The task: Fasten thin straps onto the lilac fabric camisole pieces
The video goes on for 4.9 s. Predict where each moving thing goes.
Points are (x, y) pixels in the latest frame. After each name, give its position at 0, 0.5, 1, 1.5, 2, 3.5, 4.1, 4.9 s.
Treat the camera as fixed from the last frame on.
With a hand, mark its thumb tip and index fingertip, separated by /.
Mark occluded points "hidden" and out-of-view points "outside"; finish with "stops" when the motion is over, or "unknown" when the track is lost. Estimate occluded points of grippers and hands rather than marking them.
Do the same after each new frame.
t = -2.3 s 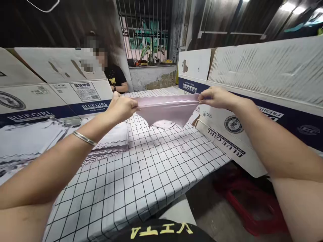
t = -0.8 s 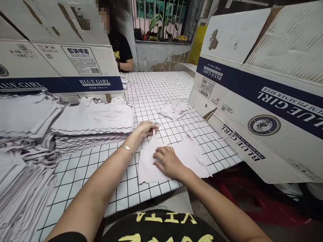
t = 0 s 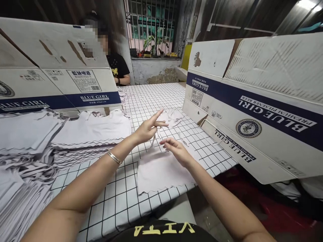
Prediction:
lilac camisole with thin straps: (166, 169) (166, 170) (165, 171) (163, 172) (163, 172) (162, 175) (164, 177) (169, 174)
left hand: (156, 130)/(162, 109) (157, 135)/(160, 116) (156, 165)/(152, 162) (156, 162)/(153, 164) (155, 162)/(153, 164) (159, 216)/(165, 191) (184, 143)/(179, 143) (183, 133)/(185, 133)
right hand: (164, 146)/(161, 145) (160, 141)/(162, 143) (162, 144)/(165, 144) (159, 154)/(162, 146) (156, 160)/(159, 152) (143, 139)/(148, 133) (178, 172)/(178, 168) (184, 145)/(187, 143)

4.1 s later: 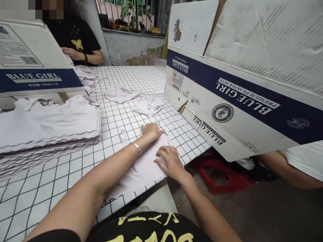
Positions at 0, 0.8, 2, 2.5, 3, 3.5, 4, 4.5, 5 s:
lilac camisole with thin straps: (141, 168) (147, 164) (148, 165) (151, 164) (149, 165) (148, 166) (148, 167) (149, 162) (154, 160)
left hand: (164, 130)/(159, 131) (162, 120)/(164, 120) (165, 121)/(169, 123) (157, 145)/(151, 146) (154, 154)/(152, 150) (154, 152)/(154, 147) (155, 151)/(152, 144) (141, 156)/(139, 147) (127, 172)/(116, 174)
right hand: (156, 161)/(156, 156) (162, 133)/(166, 131) (169, 138)/(168, 138) (169, 137)/(170, 136) (155, 145)/(156, 142) (155, 146)/(157, 141) (155, 149)/(158, 144) (164, 138)/(168, 133) (185, 148)/(185, 150)

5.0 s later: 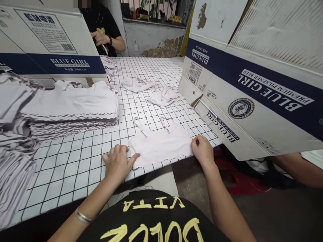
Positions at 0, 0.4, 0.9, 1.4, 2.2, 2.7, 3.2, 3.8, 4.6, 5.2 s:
lilac camisole with thin straps: (163, 145) (165, 146) (69, 43) (79, 100) (73, 102) stops
lilac camisole with thin straps: (163, 97) (163, 97) (163, 97) (163, 97) (161, 100) (162, 146) (159, 131) (166, 132) (162, 104) (163, 100)
left hand: (137, 152)/(128, 152) (128, 145)/(119, 146) (1, 38)/outside (49, 93)/(48, 91) (133, 108)/(137, 104) (160, 127)/(166, 122) (162, 113)/(158, 116) (167, 119)/(170, 121) (140, 86)/(137, 83) (169, 64)/(167, 67)
right hand: (193, 139)/(193, 141) (191, 133)/(194, 133) (119, 43)/(119, 40) (106, 103)/(109, 97) (156, 110)/(160, 112) (180, 163)/(185, 163) (166, 145)/(169, 135) (173, 125)/(180, 121) (189, 105)/(194, 105) (173, 82)/(183, 68)

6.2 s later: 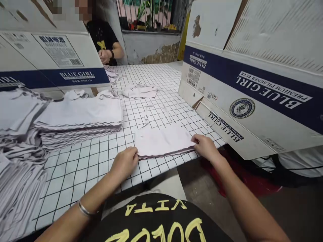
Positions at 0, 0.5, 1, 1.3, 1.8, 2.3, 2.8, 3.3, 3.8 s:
lilac camisole with thin straps: (164, 141) (161, 148) (163, 147) (162, 149) (160, 146) (159, 146) (158, 147) (155, 146) (151, 144)
left hand: (135, 153)/(138, 155) (141, 145)/(137, 148) (142, 126)/(141, 125) (141, 131)/(139, 130) (139, 130)/(138, 132) (139, 130)/(139, 130) (141, 128)/(144, 129) (140, 127)/(143, 128) (137, 125)/(141, 125)
right hand: (198, 144)/(193, 142) (184, 157)/(180, 144) (155, 161)/(149, 149) (145, 123)/(145, 122) (160, 124)/(160, 121) (173, 126)/(176, 131) (152, 133)/(153, 134) (144, 136)/(148, 133) (147, 149)/(149, 152)

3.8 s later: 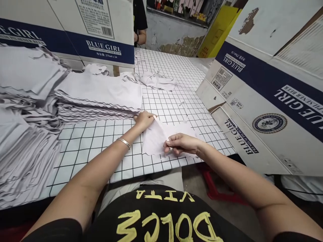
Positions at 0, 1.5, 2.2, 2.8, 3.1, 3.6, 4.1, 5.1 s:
lilac camisole with thin straps: (167, 138) (176, 140) (172, 139) (177, 136) (177, 136) (177, 139) (191, 138) (217, 145)
left hand: (154, 116)/(157, 117) (168, 132)/(166, 134) (158, 137)/(156, 136) (148, 146)/(143, 134) (140, 144)/(140, 138) (194, 155)/(195, 149) unknown
right hand: (166, 143)/(166, 146) (170, 130)/(173, 127) (163, 116)/(167, 112) (158, 99)/(161, 98) (167, 117)/(168, 118) (187, 120)/(189, 119) (189, 121)/(192, 121) (210, 119)/(207, 121)

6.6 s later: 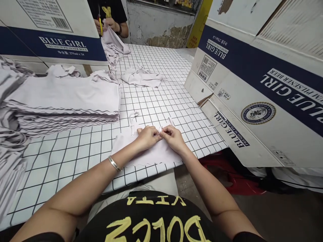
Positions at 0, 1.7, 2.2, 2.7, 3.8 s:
lilac camisole with thin straps: (147, 149) (72, 88) (67, 91) stops
lilac camisole with thin straps: (142, 79) (142, 79) (141, 76) (155, 107) (163, 137)
left hand: (163, 136)/(158, 139) (34, 91)/(32, 91) (100, 136)/(128, 123) unknown
right hand: (161, 132)/(163, 133) (108, 95)/(114, 96) (144, 85)/(145, 83) (156, 127)/(156, 129) (165, 141)/(168, 133)

